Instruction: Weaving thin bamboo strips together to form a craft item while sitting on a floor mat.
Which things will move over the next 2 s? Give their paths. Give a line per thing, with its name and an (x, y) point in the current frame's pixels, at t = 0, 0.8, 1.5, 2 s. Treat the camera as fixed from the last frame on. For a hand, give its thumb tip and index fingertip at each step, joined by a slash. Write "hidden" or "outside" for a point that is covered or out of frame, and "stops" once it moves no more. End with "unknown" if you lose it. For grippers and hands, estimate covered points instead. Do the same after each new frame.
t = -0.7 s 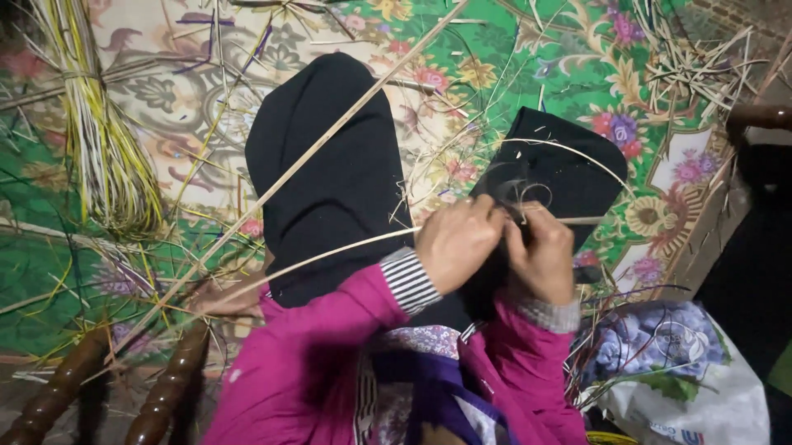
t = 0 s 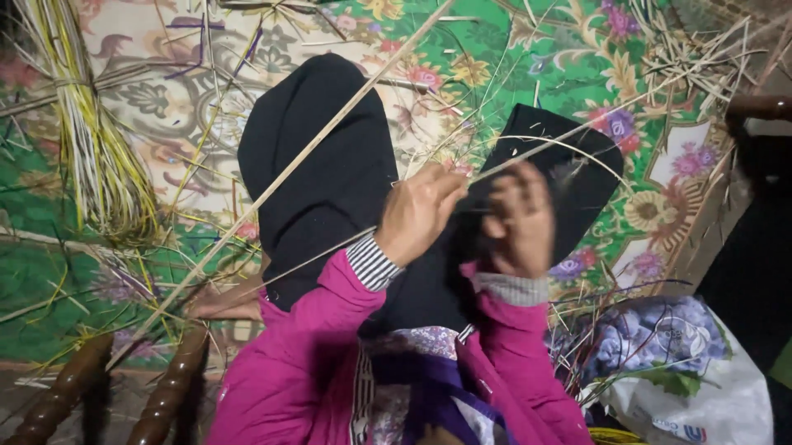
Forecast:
thin bamboo strip: (452, 189) (414, 193) (437, 190) (456, 253)
small dark knife: (482, 201) (453, 192) hidden hidden
left hand: (464, 190)/(464, 185) (409, 201)/(413, 192) (418, 201)/(420, 196) (438, 245)/(434, 249)
right hand: (508, 184)/(514, 164) (433, 192)/(438, 185) (461, 190)/(443, 214) (477, 248)/(455, 272)

